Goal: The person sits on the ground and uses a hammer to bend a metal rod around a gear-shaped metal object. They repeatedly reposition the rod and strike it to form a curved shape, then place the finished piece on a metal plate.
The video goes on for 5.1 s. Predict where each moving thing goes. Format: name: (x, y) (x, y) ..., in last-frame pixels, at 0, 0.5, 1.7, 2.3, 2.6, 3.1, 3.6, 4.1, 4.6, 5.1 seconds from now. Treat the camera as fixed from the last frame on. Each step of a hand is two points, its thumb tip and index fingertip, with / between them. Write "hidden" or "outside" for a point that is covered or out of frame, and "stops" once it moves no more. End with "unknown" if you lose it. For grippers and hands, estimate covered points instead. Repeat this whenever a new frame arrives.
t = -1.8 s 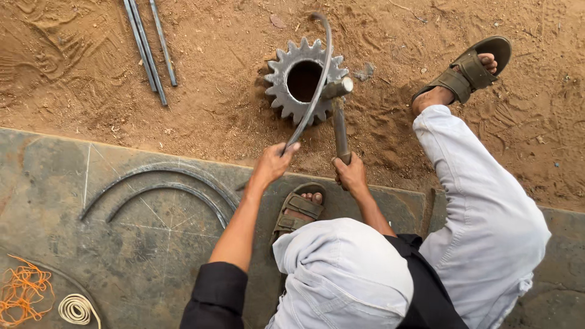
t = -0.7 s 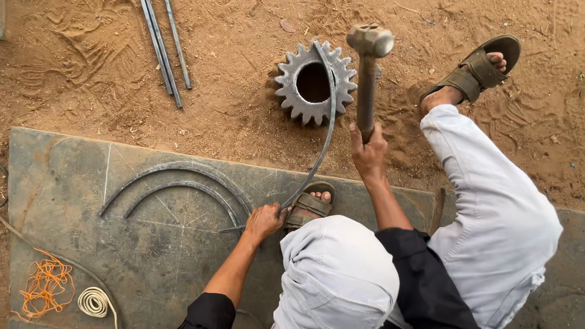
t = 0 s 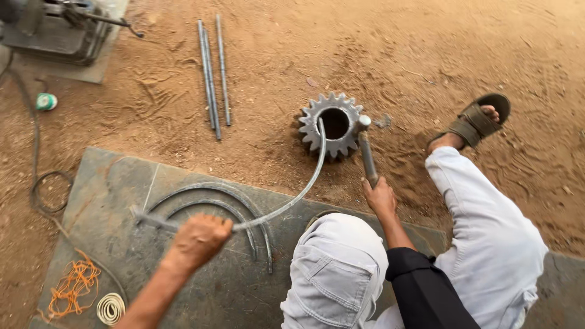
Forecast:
curved metal rod: (272, 214) (227, 129) (255, 110) (325, 107) (355, 117) (363, 112) (366, 110) (337, 111) (341, 107) (337, 114)
hammer: (366, 146) (366, 144) (367, 151) (366, 150) (366, 149) (369, 152) (372, 163) (368, 152) (376, 113) (357, 117)
left hand: (229, 227)/(216, 230) (213, 121)/(209, 112) (281, 131)/(285, 149) (330, 140)/(328, 154) (345, 157)/(340, 168) (364, 139)/(361, 158) (370, 129)/(366, 150) (314, 162)/(320, 179) (314, 162)/(320, 178) (313, 171)/(315, 185)
right hand: (361, 178)/(376, 182) (364, 177)/(375, 183) (362, 182)/(374, 190) (360, 184)/(372, 191) (360, 181)/(370, 189) (363, 185)/(372, 193) (362, 186)/(373, 194) (361, 188)/(371, 195) (366, 162)/(369, 166) (356, 157)/(365, 164)

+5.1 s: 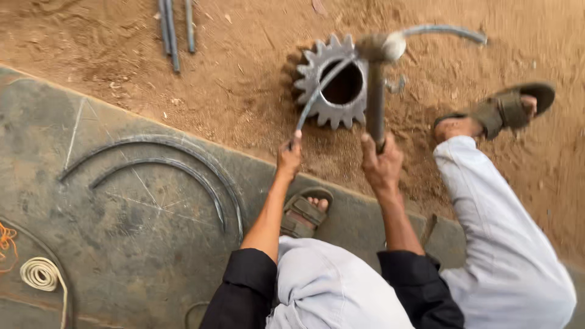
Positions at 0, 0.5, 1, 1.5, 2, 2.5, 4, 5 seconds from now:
curved metal rod: (346, 62) (330, 70) (321, 71) (385, 90) (412, 91) (407, 100) (341, 110) (334, 162)
hammer: (377, 80) (381, 66) (370, 106) (365, 127) (368, 105) (369, 103) (388, 107) (374, 112)
left hand: (301, 133)/(299, 148) (281, 147)/(284, 162) (271, 151)/(276, 170) (366, 138)/(357, 145) (401, 127)/(384, 134) (407, 120)/(390, 131) (305, 163)/(297, 167) (292, 204)/(281, 210)
right hand: (365, 135)/(370, 142) (363, 127)/(366, 135) (356, 151)/(363, 160) (353, 164)/(360, 173) (348, 171)/(357, 171) (348, 170)/(357, 174) (369, 148)/(374, 158) (365, 149)/(373, 155)

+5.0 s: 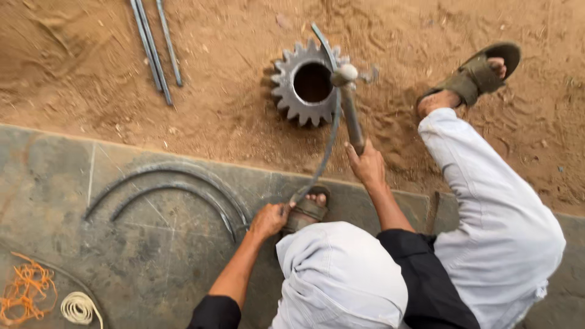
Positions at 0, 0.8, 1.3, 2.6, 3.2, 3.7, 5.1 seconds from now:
curved metal rod: (326, 157) (321, 162) (321, 151) (340, 83) (330, 101) (324, 113) (347, 82)
hammer: (349, 102) (376, 63) (354, 114) (352, 118) (366, 102) (346, 96) (352, 118)
left hand: (293, 204)/(286, 212) (281, 215)/(272, 227) (290, 194)/(284, 200) (329, 105)/(335, 132) (302, 151)/(291, 159) (299, 163)/(290, 174) (336, 118)/(344, 142)
right hand: (348, 138)/(359, 143) (356, 123)/(363, 127) (346, 152)/(357, 160) (343, 158)/(350, 162) (352, 144)/(356, 153) (342, 129)/(352, 141) (346, 151)/(352, 163)

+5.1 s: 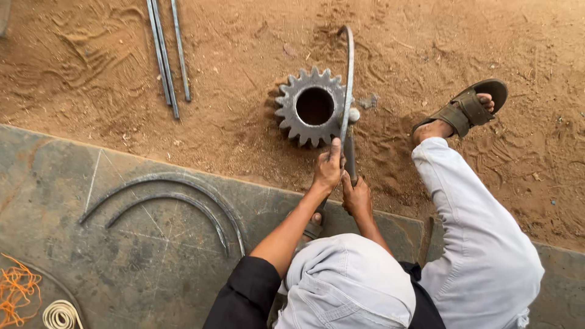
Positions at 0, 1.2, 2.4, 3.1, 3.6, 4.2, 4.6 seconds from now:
curved metal rod: (346, 108) (347, 116) (270, 120) (336, 93) (372, 104) (366, 106) (304, 122)
hammer: (350, 142) (349, 146) (348, 142) (351, 144) (351, 127) (346, 126) (349, 145)
left hand: (335, 141)/(341, 164) (336, 145)/(342, 169) (266, 152)/(281, 169) (321, 129)/(322, 156) (363, 128)/(359, 149) (359, 119)/(356, 148) (276, 165)/(287, 184)

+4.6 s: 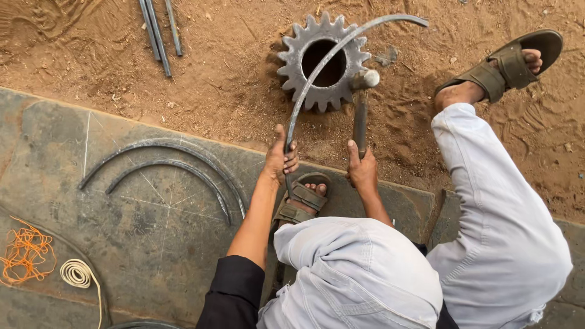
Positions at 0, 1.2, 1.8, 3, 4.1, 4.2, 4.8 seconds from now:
curved metal rod: (311, 80) (304, 59) (372, 72) (376, 84) (324, 88) (328, 97) (329, 129)
hammer: (361, 108) (358, 109) (353, 90) (355, 90) (360, 107) (365, 105) (372, 79)
left hand: (278, 129)/(291, 150) (282, 123)/(286, 142) (367, 109)/(357, 121) (373, 117)/(360, 135) (299, 140)/(290, 145) (306, 148)/(298, 151) (304, 172)/(294, 173)
right hand: (351, 142)/(353, 156) (352, 145)/(361, 154) (348, 145)/(356, 153) (345, 151)/(349, 153) (354, 143)/(346, 159) (356, 143)/(352, 158) (362, 124)/(367, 140)

